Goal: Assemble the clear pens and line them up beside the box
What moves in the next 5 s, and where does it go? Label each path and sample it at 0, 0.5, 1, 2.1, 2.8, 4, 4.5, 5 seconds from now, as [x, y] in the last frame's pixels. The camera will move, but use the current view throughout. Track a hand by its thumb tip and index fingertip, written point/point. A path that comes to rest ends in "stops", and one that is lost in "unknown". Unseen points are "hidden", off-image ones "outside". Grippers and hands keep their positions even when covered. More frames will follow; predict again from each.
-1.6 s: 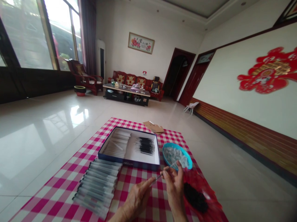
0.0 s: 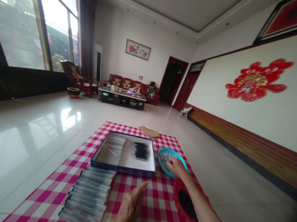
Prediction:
clear pen barrel: [143, 186] [146, 188] [145, 191] [145, 192] [143, 189] [145, 191] [146, 193] [146, 194]
clear pen cap: [168, 160] [156, 181] [152, 186] [159, 185] [180, 176] hidden hidden hidden
small black end plug: hidden hidden hidden hidden hidden [152, 187] [152, 191] [151, 193]
left hand: [142, 193]/[147, 183] [144, 197]/[149, 187] [145, 195]/[148, 198] [145, 196]/[146, 200] [143, 193]/[146, 187] [143, 195]/[147, 195] [144, 197]/[146, 202] [144, 197]/[146, 202]
right hand: [166, 161]/[167, 163] [158, 182]/[157, 177] [154, 188]/[152, 182] [161, 185]/[159, 181] [183, 179]/[179, 176] [153, 188]/[150, 182] [152, 191]/[149, 187] [152, 193]/[149, 188]

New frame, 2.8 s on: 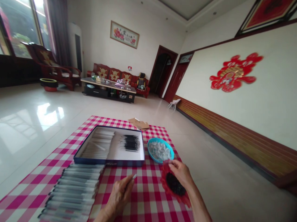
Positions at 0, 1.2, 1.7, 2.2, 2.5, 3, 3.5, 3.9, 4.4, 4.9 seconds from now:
clear pen barrel: [132, 178] [135, 179] [136, 181] [136, 182] [136, 183] stops
small black end plug: hidden [141, 174] [141, 178] [140, 180] [140, 181] [139, 182] [139, 182] [140, 183] [140, 184] hidden
left hand: [132, 182]/[135, 176] [132, 183]/[136, 182] [134, 185]/[136, 189] [133, 185]/[135, 189] [133, 185]/[134, 190] [133, 187]/[135, 188] [133, 187]/[135, 189] [134, 187]/[134, 190] [134, 187]/[134, 191] [134, 187]/[137, 183]
right hand: [170, 164]/[167, 162] [142, 176]/[140, 171] [141, 178]/[138, 176] [141, 180]/[138, 176] [141, 179]/[139, 182] [142, 180]/[139, 182] [142, 181]/[140, 182] [143, 179]/[141, 185] [143, 179]/[141, 187] [141, 179]/[140, 188]

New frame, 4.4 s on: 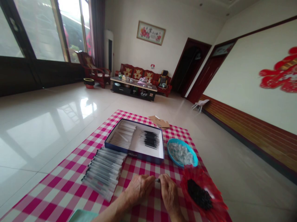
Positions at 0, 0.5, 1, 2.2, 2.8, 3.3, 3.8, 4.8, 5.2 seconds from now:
clear pen barrel: [155, 180] [156, 181] [148, 169] [159, 176] [157, 175] [158, 176] [159, 179] [156, 177] [154, 179]
clear pen cap: hidden hidden hidden hidden [180, 150] [166, 175] [162, 179] [161, 175] [160, 176]
left hand: [152, 182]/[152, 185] [153, 181]/[156, 179] [148, 169]/[150, 164] [155, 182]/[160, 175] [154, 181]/[159, 175] [153, 181]/[158, 174] [156, 184]/[163, 177] [152, 182]/[160, 173] [150, 182]/[154, 178]
right hand: [162, 177]/[160, 184] [160, 176]/[158, 184] [163, 174]/[158, 183] [183, 151]/[183, 152] [180, 152]/[177, 150] [167, 176]/[165, 173] [164, 180]/[160, 177] [159, 176]/[157, 172] [167, 174]/[162, 169]

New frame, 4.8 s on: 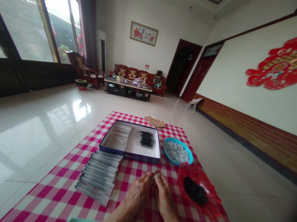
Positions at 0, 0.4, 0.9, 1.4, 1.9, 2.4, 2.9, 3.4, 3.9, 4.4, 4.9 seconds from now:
clear pen barrel: [152, 178] [150, 180] [112, 159] [113, 158] [113, 158] [113, 158] hidden hidden hidden hidden hidden
clear pen barrel: [119, 139] [119, 139] [119, 139] [119, 139] [120, 138] [148, 162] [143, 163] [143, 162] [147, 166] [153, 175] [149, 171]
black ink refill: hidden hidden hidden hidden hidden hidden hidden [143, 144] [162, 155] [168, 167] hidden
clear pen cap: [157, 175] [156, 176] [120, 157] [120, 157] [120, 157] [120, 157] hidden hidden hidden hidden hidden
left hand: [149, 182]/[157, 172] [146, 183]/[151, 178] [109, 154]/[111, 156] [112, 150]/[115, 150] [120, 140]/[121, 142] [147, 163]/[150, 164] [143, 166]/[145, 161] [143, 165]/[145, 160] [146, 171]/[149, 165] [152, 179]/[157, 174] [150, 174]/[151, 172]
right hand: [156, 176]/[153, 172] [163, 173]/[158, 169] [160, 173]/[155, 170] [158, 174]/[153, 170] [158, 174]/[152, 171] [159, 175]/[154, 173] [147, 145]/[143, 145] [144, 145]/[142, 146] [163, 154]/[168, 146] [169, 167]/[178, 160] [157, 172]/[154, 172]

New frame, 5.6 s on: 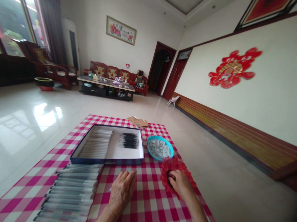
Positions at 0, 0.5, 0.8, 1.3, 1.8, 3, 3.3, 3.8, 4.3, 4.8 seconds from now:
clear pen barrel: [123, 183] [123, 181] [124, 182] [125, 182] [125, 183] [125, 184] [126, 183] [126, 183] [125, 183] [134, 175]
small black end plug: hidden [168, 172] [146, 174] [140, 176] [139, 177] [139, 180] hidden hidden hidden hidden
left hand: [134, 177]/[136, 173] [134, 177]/[137, 173] [134, 178]/[138, 175] [135, 179]/[139, 176] [133, 180]/[138, 178] [135, 184]/[139, 181] [135, 184]/[137, 184] [134, 183]/[137, 182] [134, 184]/[137, 184] [133, 182]/[135, 184]
right hand: [172, 176]/[169, 176] [168, 170]/[167, 171] [148, 173]/[146, 170] [141, 177]/[139, 172] [141, 178]/[139, 175] [143, 177]/[140, 180] [142, 177]/[139, 181] [142, 177]/[138, 181] [142, 177]/[138, 180] [149, 175]/[144, 177]

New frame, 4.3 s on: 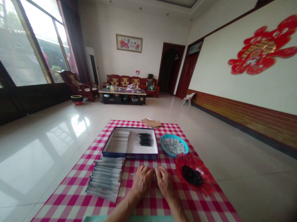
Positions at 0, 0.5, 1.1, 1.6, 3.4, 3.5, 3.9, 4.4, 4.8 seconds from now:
clear pen barrel: [144, 173] [150, 167] [146, 158] [153, 164] [154, 171] [153, 170] [139, 167] [115, 159] [115, 159]
clear pen cap: hidden hidden hidden [173, 145] [158, 166] [157, 167] [146, 165] [122, 159] [122, 158]
left hand: [151, 174]/[154, 175] [149, 171]/[152, 174] [148, 163]/[148, 159] [151, 169]/[154, 162] [151, 174]/[156, 169] [152, 174]/[156, 169] [135, 168]/[138, 168] [108, 160]/[112, 159] [106, 161]/[111, 156]
right hand: [157, 168]/[155, 172] [163, 166]/[159, 169] [157, 169]/[153, 168] [174, 146]/[172, 145] [159, 164]/[157, 163] [161, 164]/[158, 163] [164, 163]/[160, 162] [160, 164]/[158, 162] [160, 164]/[158, 162]

